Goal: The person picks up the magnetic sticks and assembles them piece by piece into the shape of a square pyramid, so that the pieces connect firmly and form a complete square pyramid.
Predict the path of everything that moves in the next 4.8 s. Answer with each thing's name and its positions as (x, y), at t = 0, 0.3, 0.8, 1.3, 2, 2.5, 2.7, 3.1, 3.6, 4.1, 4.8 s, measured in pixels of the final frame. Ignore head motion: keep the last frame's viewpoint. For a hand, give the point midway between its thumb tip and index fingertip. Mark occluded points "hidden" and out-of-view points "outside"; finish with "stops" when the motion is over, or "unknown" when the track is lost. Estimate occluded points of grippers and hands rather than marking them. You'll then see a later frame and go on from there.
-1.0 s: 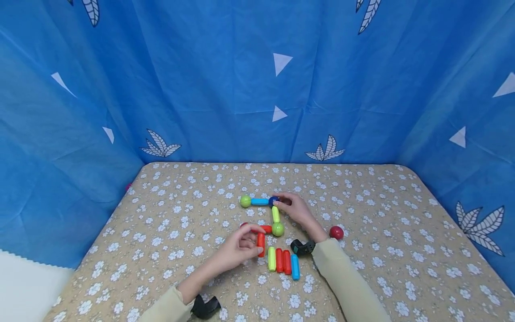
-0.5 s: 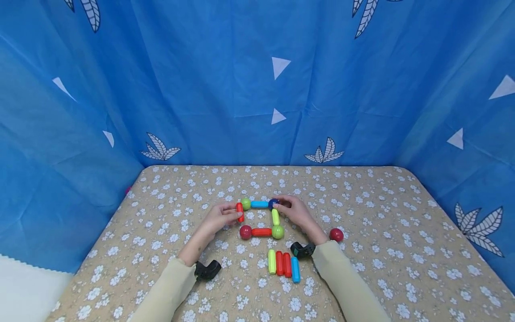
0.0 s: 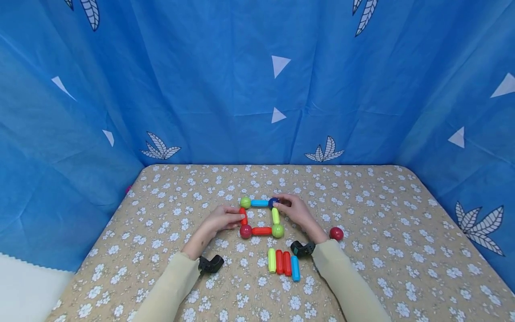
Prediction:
left hand: (242, 217) (243, 216) (241, 207) (243, 208) (243, 208) (243, 207) (242, 207) (243, 207) (243, 208) (243, 207) (267, 253)
right hand: (273, 201) (273, 201) (273, 201) (273, 201) (273, 201) (273, 228) (273, 230) (275, 223) stops

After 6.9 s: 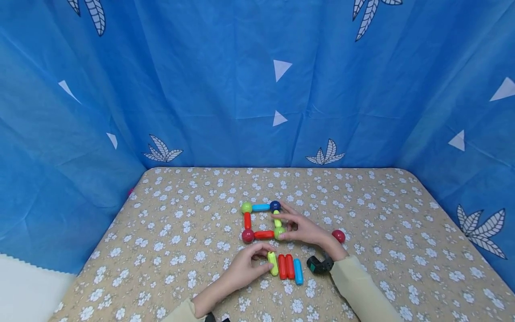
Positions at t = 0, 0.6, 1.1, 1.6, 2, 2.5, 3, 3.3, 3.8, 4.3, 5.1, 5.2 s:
red magnetic stick: (247, 221) hidden hidden hidden hidden hidden (245, 226) (254, 230) (265, 231) (269, 232) stops
lime green magnetic stick: (273, 263) (249, 229) (246, 225) (247, 226) (247, 225) (251, 227) (250, 227) (263, 229) (277, 226) (279, 224) (282, 221) (282, 221)
left hand: (275, 261) (248, 228) (246, 226) (247, 230) (246, 230) (245, 228) (233, 216) (238, 222) (245, 230) (248, 233) stops
right hand: (274, 227) (274, 229) (274, 229) (276, 230) (277, 232) (279, 225) (279, 224) (283, 216) (286, 210) (278, 231) (282, 232) (282, 234)

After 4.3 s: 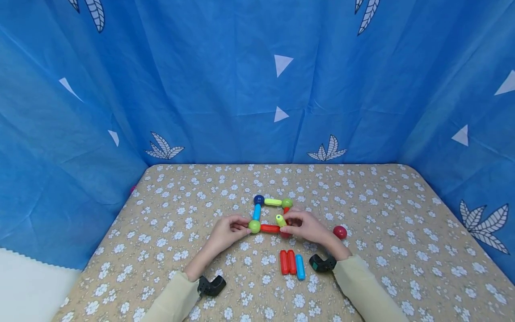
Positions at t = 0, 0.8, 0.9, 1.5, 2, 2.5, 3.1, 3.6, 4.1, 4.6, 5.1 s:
red magnetic stick: (284, 262) (284, 262) (284, 262) (284, 262) (285, 262) (283, 261) (266, 230) (255, 215) (255, 217) stops
left hand: (250, 230) (250, 233) (249, 231) (286, 263) (288, 266) (286, 264) (268, 229) (255, 214) (256, 217) (257, 217) (259, 220)

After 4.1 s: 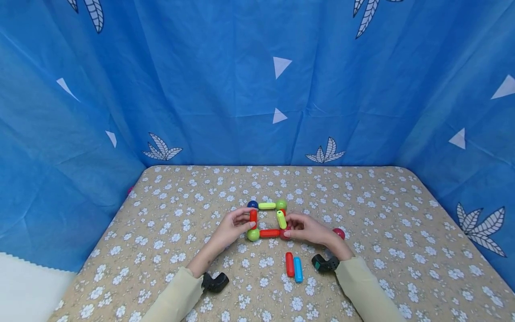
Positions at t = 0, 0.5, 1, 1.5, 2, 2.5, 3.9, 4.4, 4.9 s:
red magnetic stick: (270, 233) (270, 233) (270, 233) (271, 233) (270, 234) (272, 232) (285, 219) (283, 213) (283, 212)
lime green magnetic stick: (282, 219) (282, 219) (280, 219) (279, 218) (279, 219) (278, 215) (279, 201) stops
red magnetic stick: (253, 219) (255, 219) (256, 221) (256, 221) (256, 222) (257, 223) (278, 220) stops
left hand: (254, 218) (255, 219) (257, 222) (257, 223) (243, 203) (247, 208) (250, 226) (251, 228) (273, 244)

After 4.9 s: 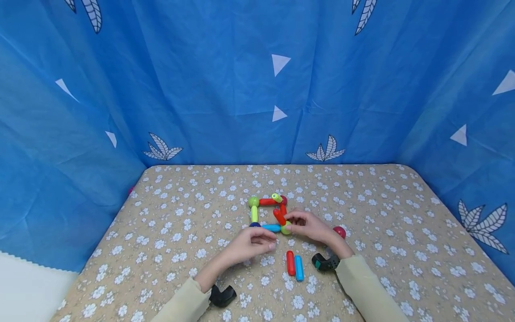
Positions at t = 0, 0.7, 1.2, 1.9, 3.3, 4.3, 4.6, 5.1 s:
red magnetic stick: (291, 263) (291, 261) (293, 265) (275, 254) (259, 215) stops
left hand: (274, 243) (293, 261) (290, 265) (281, 250) (261, 211) (261, 215) (249, 203) (249, 203)

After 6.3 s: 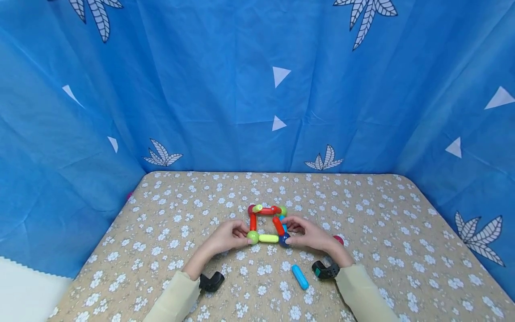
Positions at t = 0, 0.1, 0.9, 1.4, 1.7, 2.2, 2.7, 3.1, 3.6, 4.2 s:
light blue magnetic stick: (300, 277) (300, 277) (300, 277) (300, 277) (300, 277) (299, 278) (276, 239) (252, 217) (248, 214) (250, 218)
left hand: (250, 241) (250, 239) (256, 239) (277, 249) (295, 272) (296, 280) (275, 241) (252, 217) (244, 213) (248, 211)

